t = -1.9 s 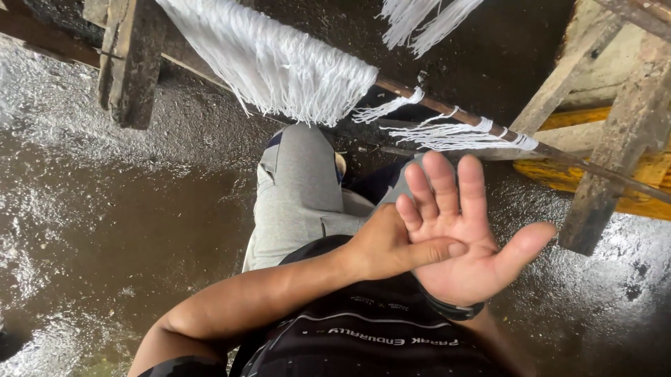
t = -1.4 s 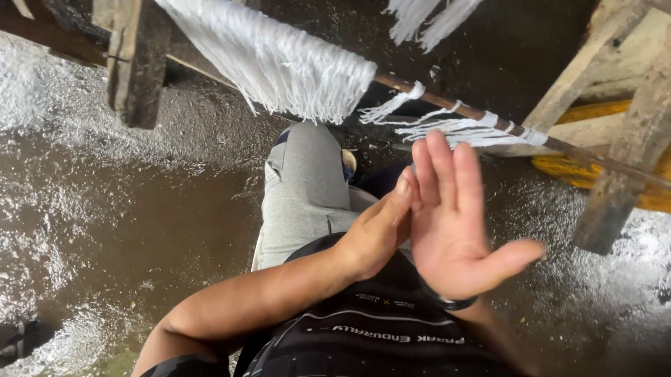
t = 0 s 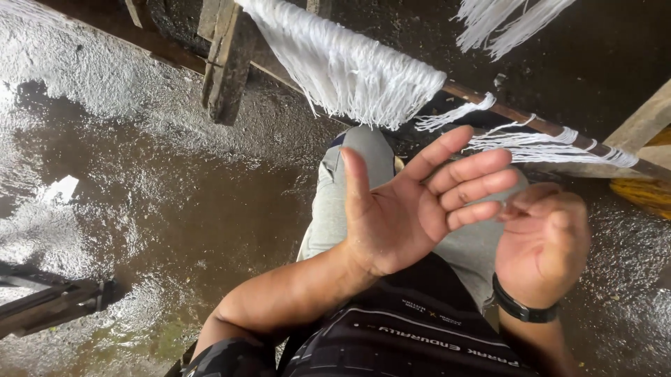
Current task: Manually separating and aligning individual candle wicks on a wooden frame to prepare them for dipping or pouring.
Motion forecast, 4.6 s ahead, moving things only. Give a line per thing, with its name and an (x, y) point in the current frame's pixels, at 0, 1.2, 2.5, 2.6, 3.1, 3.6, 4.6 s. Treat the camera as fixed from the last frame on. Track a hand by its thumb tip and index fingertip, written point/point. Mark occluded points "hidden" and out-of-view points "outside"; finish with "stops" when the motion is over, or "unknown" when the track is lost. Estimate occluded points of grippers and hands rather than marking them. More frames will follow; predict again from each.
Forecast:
small bunch of white wicks: (457, 112) (482, 140) (471, 154) (477, 135) (473, 117) (463, 131) (486, 133)
left hand: (345, 155)/(465, 132) (295, 145)/(416, 104) (468, 162)/(460, 154) (472, 146)/(469, 132) (459, 128)/(458, 125) (455, 126)/(455, 125) (472, 120)/(470, 122)
right hand: (557, 216)/(537, 213) (489, 141)/(475, 135) (488, 158)/(491, 146) (489, 152)/(491, 131) (471, 133)/(473, 127) (488, 128)/(484, 124) (512, 142)/(497, 146)

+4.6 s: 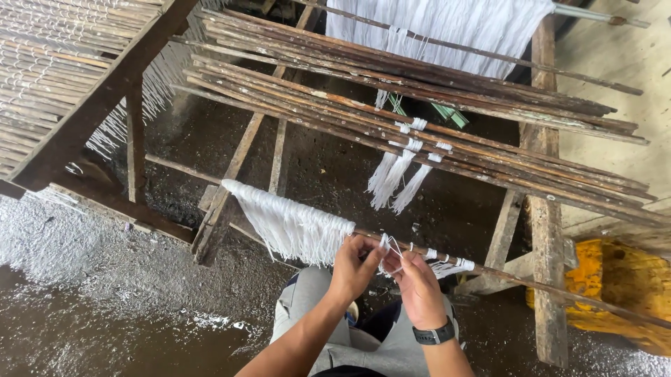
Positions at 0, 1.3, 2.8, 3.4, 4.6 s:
small bunch of white wicks: (389, 254) (384, 276) (391, 269) (386, 283) (385, 274)
left hand: (380, 248)/(380, 249) (372, 272)/(376, 268) (336, 252)/(341, 262) (373, 289)/(373, 270) (371, 274)/(373, 267)
right hand: (404, 258)/(397, 262) (383, 261)/(380, 254) (386, 274)/(391, 272) (387, 275)/(388, 269) (379, 278)/(374, 276)

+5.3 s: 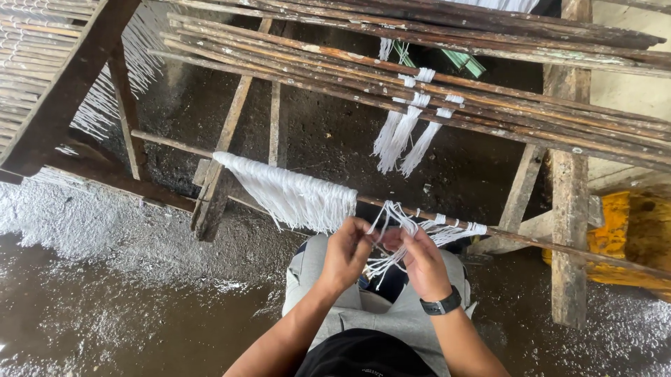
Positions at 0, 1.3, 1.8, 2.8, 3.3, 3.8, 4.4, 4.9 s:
small bunch of white wicks: (391, 239) (390, 232) (382, 227) (396, 246) (397, 248) (396, 247) stops
left hand: (368, 238)/(373, 234) (380, 235)/(381, 234) (370, 228)/(373, 233) (392, 234)/(385, 240) (374, 222)/(382, 235) (400, 245)/(398, 243) (396, 233)/(394, 239) (383, 223)/(390, 231)
right hand: (403, 235)/(393, 231) (393, 238)/(389, 236) (387, 221)/(384, 222) (409, 244)/(400, 234) (410, 250)/(407, 245) (408, 250)/(408, 251) (405, 253)/(399, 248) (406, 249)/(406, 230)

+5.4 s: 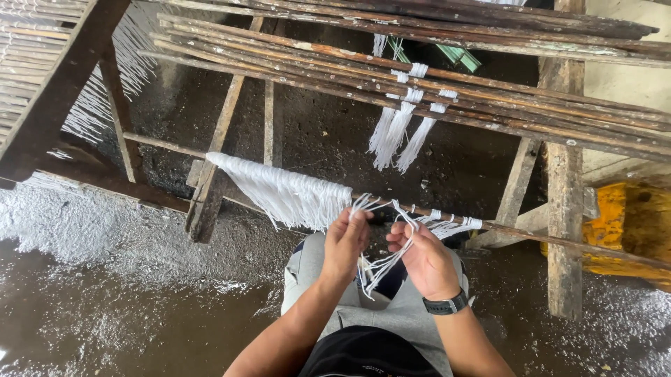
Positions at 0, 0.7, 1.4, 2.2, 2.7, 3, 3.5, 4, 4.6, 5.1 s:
small bunch of white wicks: (386, 241) (390, 235) (389, 235) (393, 234) (391, 234) (390, 230) (390, 227) (388, 226) stops
left hand: (363, 213)/(373, 217) (384, 243)/(382, 238) (377, 225)/(380, 231) (402, 243)/(398, 237) (396, 247)/(392, 245) (400, 241)/(398, 245) (395, 243)/(387, 238) (392, 239)/(391, 241) (384, 234)/(386, 243) (387, 235)/(385, 237)
right hand: (414, 233)/(405, 231) (409, 243)/(403, 236) (415, 239)/(415, 236) (409, 246)/(411, 238) (409, 249)/(405, 236) (399, 252)/(400, 240) (403, 248)/(401, 246) (397, 246)/(396, 247) (387, 227)/(390, 221) (392, 229)/(390, 228)

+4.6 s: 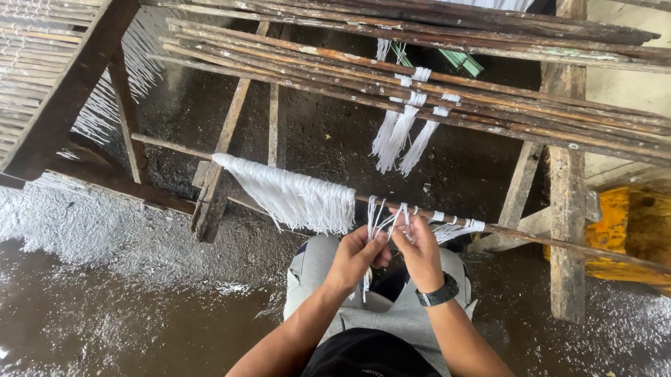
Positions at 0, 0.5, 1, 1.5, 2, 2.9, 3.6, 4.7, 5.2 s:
small bunch of white wicks: (385, 228) (388, 226) (390, 232) (391, 231) (390, 233) (389, 222) (376, 232) (384, 228) (384, 213)
left hand: (387, 235)/(389, 245) (389, 237)/(388, 239) (379, 216)/(383, 219) (395, 233)/(395, 233) (398, 235)/(399, 230) (401, 237)/(399, 236) (363, 214)/(375, 224) (378, 252)/(378, 257) (371, 242)/(364, 220)
right hand: (390, 229)/(392, 223) (395, 231)/(393, 230) (405, 236)/(407, 235) (405, 245)/(407, 240) (406, 247)/(405, 243) (407, 244)/(397, 243) (410, 224)/(397, 224) (385, 259)/(380, 262) (379, 282)/(378, 281)

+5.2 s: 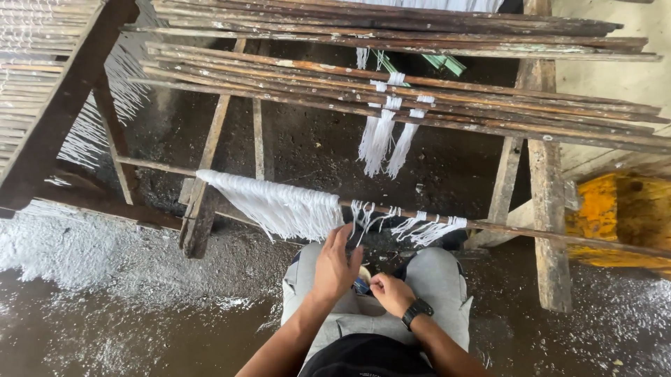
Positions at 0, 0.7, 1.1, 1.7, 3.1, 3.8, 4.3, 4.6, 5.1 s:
small bunch of white wicks: (369, 218) (434, 227) stops
small bunch of white wicks: hidden hidden hidden hidden (373, 217) (384, 249) (388, 233) (388, 249) (388, 252)
left hand: (358, 247)/(350, 226) (450, 259)/(442, 252) (393, 268)/(395, 260) (350, 369)/(370, 362) (365, 256)/(366, 232) (356, 215)/(365, 219) (373, 231)/(377, 232) (366, 216)/(378, 220) (368, 231)/(376, 232)
right hand: (373, 287)/(372, 286) (378, 285)/(387, 294) (374, 288)/(376, 286) (354, 210)/(362, 192) (366, 218)/(363, 218) (403, 221)/(399, 222) (373, 232)/(375, 224) (396, 219)/(395, 227) (383, 235)/(382, 238)

